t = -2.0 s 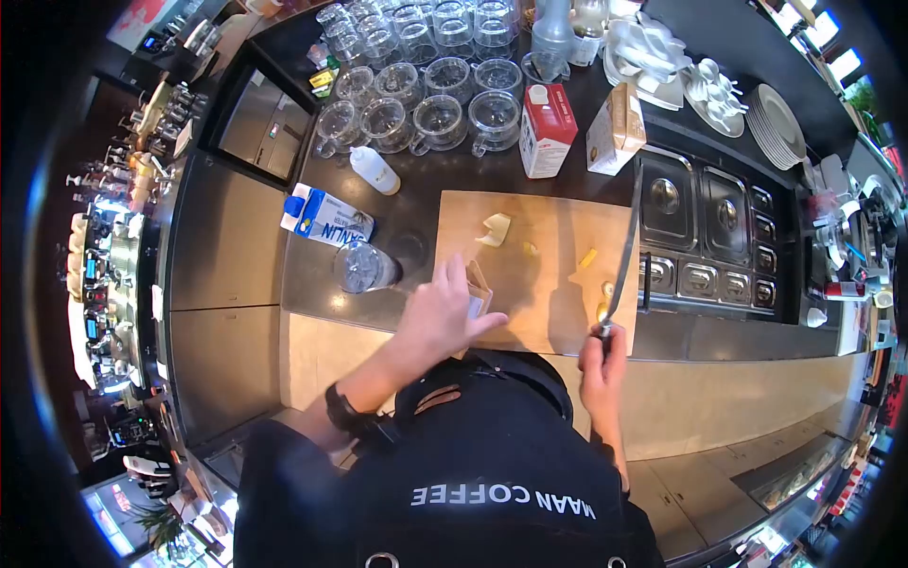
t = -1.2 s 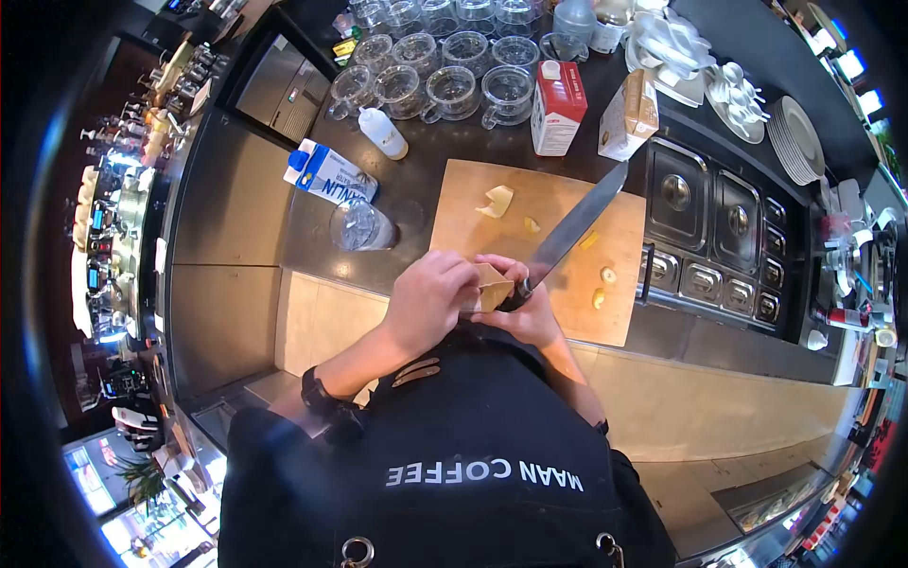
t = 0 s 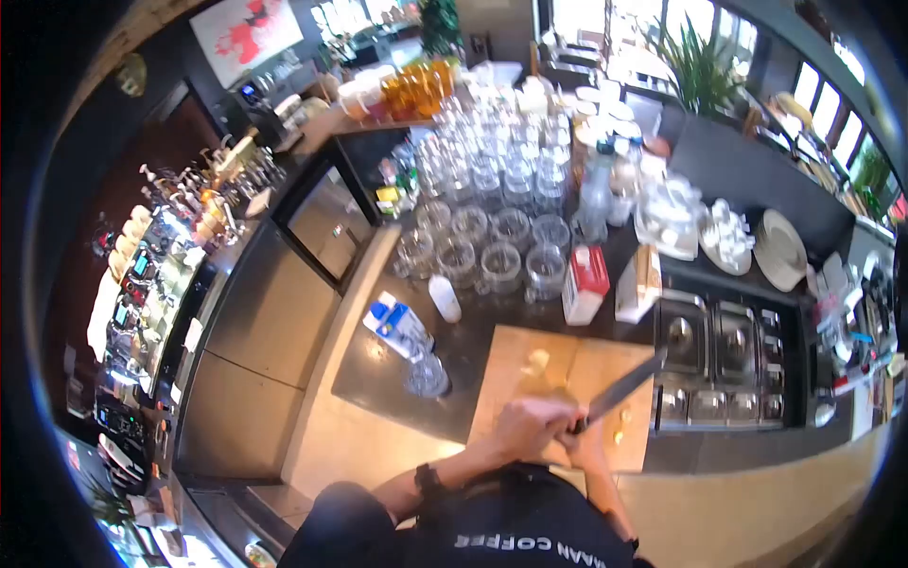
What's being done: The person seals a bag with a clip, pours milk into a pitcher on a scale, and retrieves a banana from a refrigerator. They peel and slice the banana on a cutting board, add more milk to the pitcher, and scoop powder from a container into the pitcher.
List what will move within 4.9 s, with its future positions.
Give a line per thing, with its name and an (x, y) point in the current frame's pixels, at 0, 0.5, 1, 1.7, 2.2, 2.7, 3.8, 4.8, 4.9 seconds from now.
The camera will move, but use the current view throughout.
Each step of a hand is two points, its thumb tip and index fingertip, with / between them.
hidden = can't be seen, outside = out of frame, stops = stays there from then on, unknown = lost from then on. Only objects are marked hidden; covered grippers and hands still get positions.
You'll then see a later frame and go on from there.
large kitchen knife with black handle: (614, 395) (583, 420) (564, 428) (573, 442) (579, 440) (589, 405) (566, 465) stops
tan and white milk carton: (553, 420) (554, 420) (558, 419) (558, 418) (558, 418) (558, 419) outside hidden hidden
left hand: (566, 422)/(574, 416) (566, 421)/(569, 411) (562, 425)/(558, 420) (565, 420)/(558, 419) (567, 419)/(565, 416) (553, 432)/(570, 392) outside unknown
right hand: (550, 431)/(570, 426) (590, 479)/(602, 468) (568, 482)/(582, 481) (574, 491)/(588, 496) (583, 485)/(594, 490) (587, 433)/(598, 434) outside unknown

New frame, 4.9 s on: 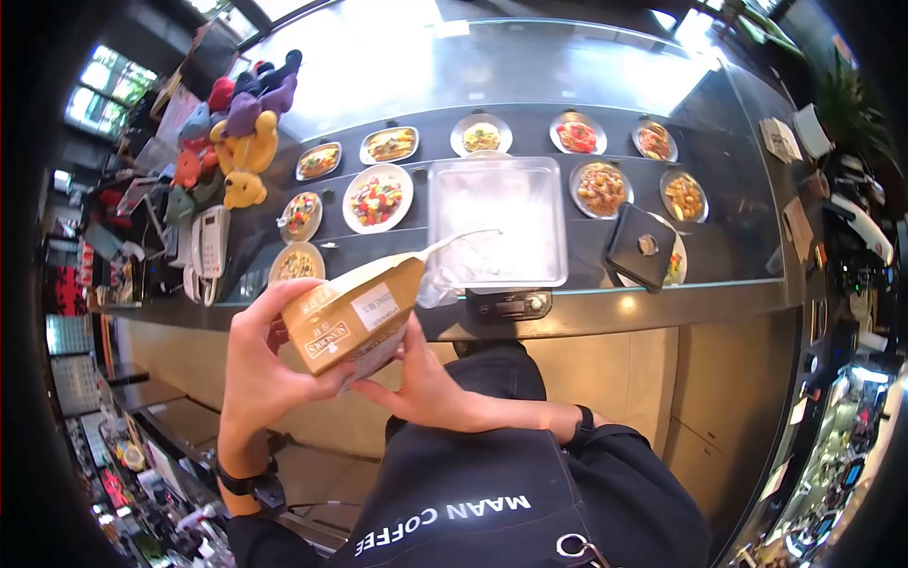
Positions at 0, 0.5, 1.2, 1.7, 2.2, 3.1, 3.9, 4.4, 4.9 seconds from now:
tan and white milk carton: (355, 319) (359, 306) (368, 306) (378, 290) (389, 280) (376, 281) (281, 393) outside outside
left hand: (349, 369)/(323, 287) (349, 344)/(338, 268) (344, 343)/(347, 258) (364, 328)/(368, 237) (382, 304)/(381, 226) (333, 337)/(334, 218) (306, 443)/(235, 374) outside outside
right hand: (359, 389)/(393, 299) (348, 380)/(375, 305) (348, 376)/(378, 299) (350, 364)/(377, 296) (358, 353)/(382, 292) (394, 368)/(427, 270) (453, 428)/(472, 432) (330, 503)/(354, 492) outside/(336, 565)

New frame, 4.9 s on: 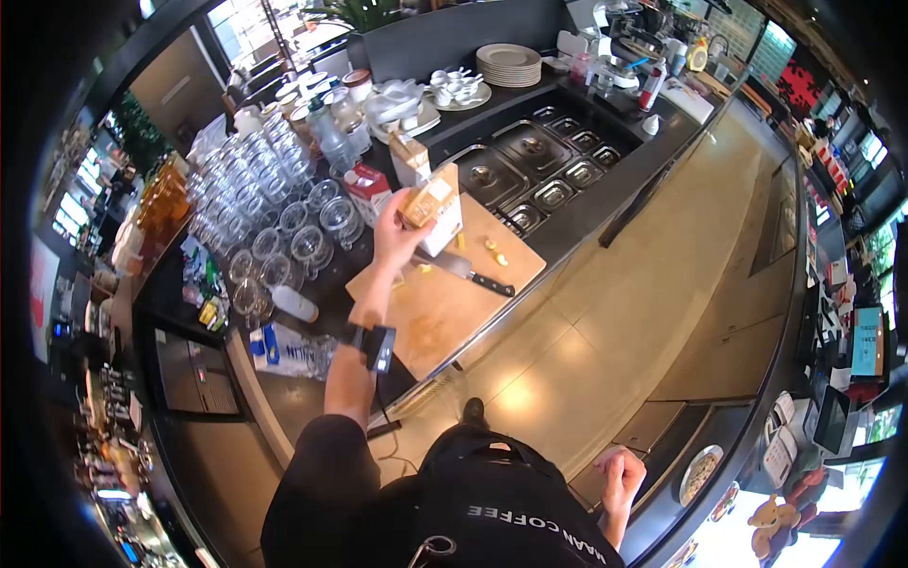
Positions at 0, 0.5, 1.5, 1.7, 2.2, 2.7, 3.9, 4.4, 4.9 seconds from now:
tan and white milk carton: (434, 209) (447, 194) (442, 207) stops
left hand: (435, 223)/(414, 192) (444, 204)/(429, 173) (451, 469)/(425, 462) (524, 538)/(497, 527) outside outside outside outside outside
right hand: (617, 454)/(604, 472) (640, 371)/(629, 394) (526, 520)/(519, 535) outside outside outside outside outside outside

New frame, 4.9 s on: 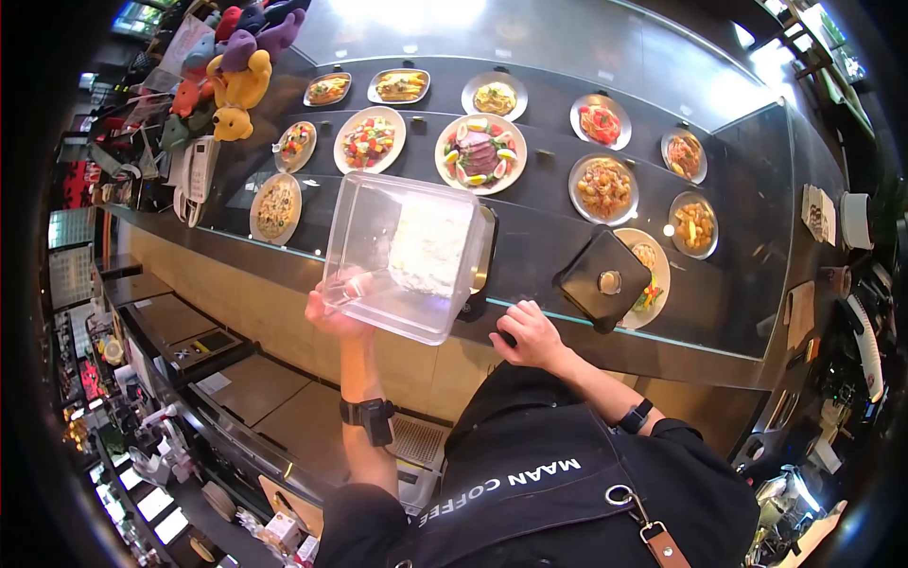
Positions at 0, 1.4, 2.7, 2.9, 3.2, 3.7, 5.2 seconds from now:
clear square blender pitcher: (406, 256) (442, 227) stops
left hand: (304, 294)/(344, 297) (419, 529)/(415, 511) outside outside outside outside outside
right hand: (497, 335)/(508, 331) (478, 327)/(459, 307) outside outside outside outside outside

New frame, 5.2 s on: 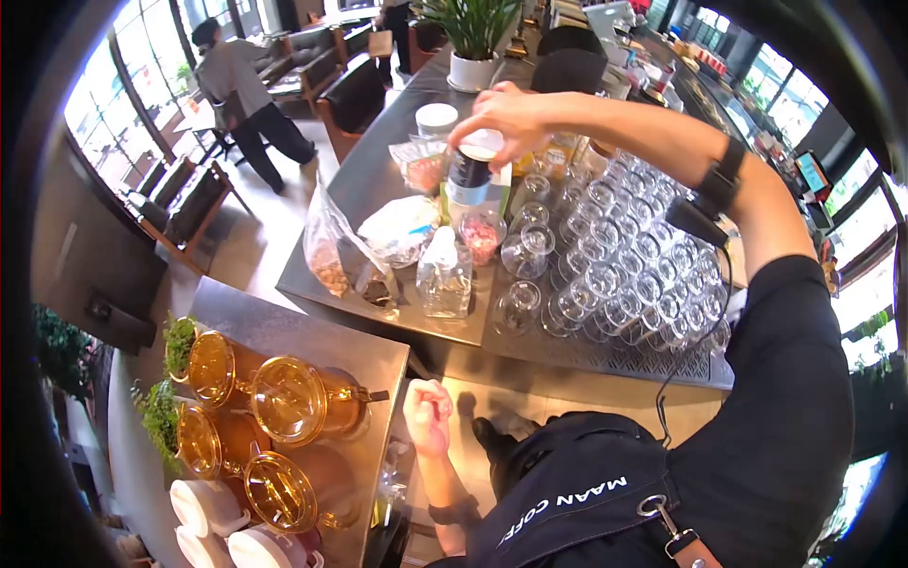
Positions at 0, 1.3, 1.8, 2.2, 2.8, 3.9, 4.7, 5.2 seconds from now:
dark powder canister with white flip lid: (475, 165) (827, 443) (849, 416) (853, 413) (855, 393) (852, 337) (859, 338) (861, 332)
left hand: (426, 402)/(437, 397) (814, 461)/(826, 428) (842, 430)/(848, 415) (840, 426)/(848, 409) (851, 405)/(858, 383) (848, 346)/(856, 328) (856, 347)/(861, 329) (857, 341)/(864, 321)
right hand: (504, 169)/(458, 149) (828, 460)/(841, 429) (853, 423)/(859, 408) (867, 401)/(866, 398) (862, 396)/(862, 392) (861, 341)/(863, 337) stops

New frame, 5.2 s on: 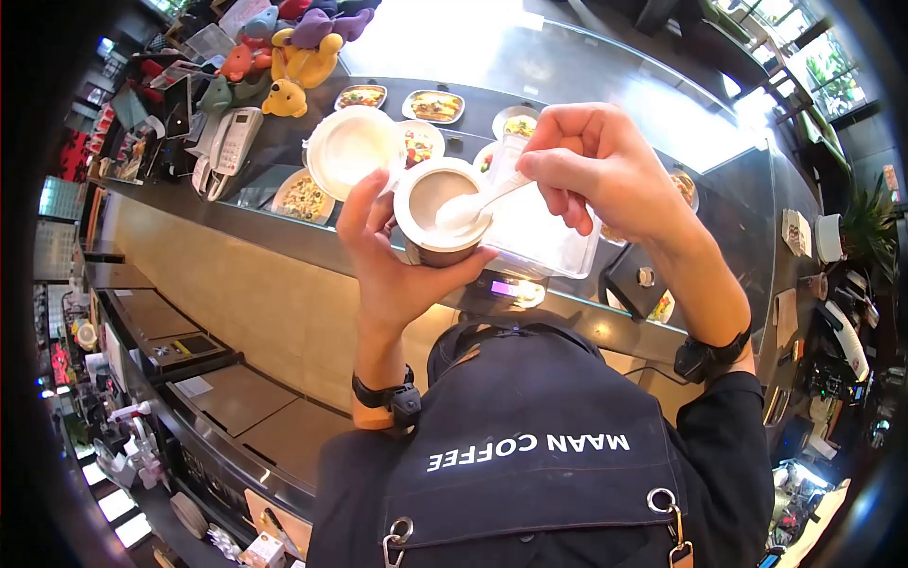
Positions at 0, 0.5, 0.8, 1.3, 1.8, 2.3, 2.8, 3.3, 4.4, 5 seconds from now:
dark powder canister with white flip lid: (443, 213) (426, 171) (421, 167) (387, 186) (385, 195) (397, 204) (441, 226) (388, 222) (393, 230) (418, 234)
small white plastic spoon: (481, 200) (462, 134) (546, 115) (582, 201) (597, 180) (517, 184) (457, 208) (557, 154) (462, 224) (450, 214)
left hand: (490, 250)/(376, 172) (481, 210)/(358, 128) (468, 203)/(357, 132) (440, 215)/(324, 160) (434, 220)/(322, 171) (449, 235)/(332, 179) (481, 259)/(384, 197) (443, 249)/(316, 201) (445, 257)/(314, 211) (469, 262)/(347, 205)
right hand: (528, 165)/(531, 174) (513, 105)/(515, 120) (595, 102)/(590, 115) (606, 213)/(608, 207) (621, 194)/(629, 188) (580, 192)/(581, 175) (490, 181)/(495, 191) (587, 140)/(577, 152) (537, 216)/(526, 202) (498, 185)/(496, 193)

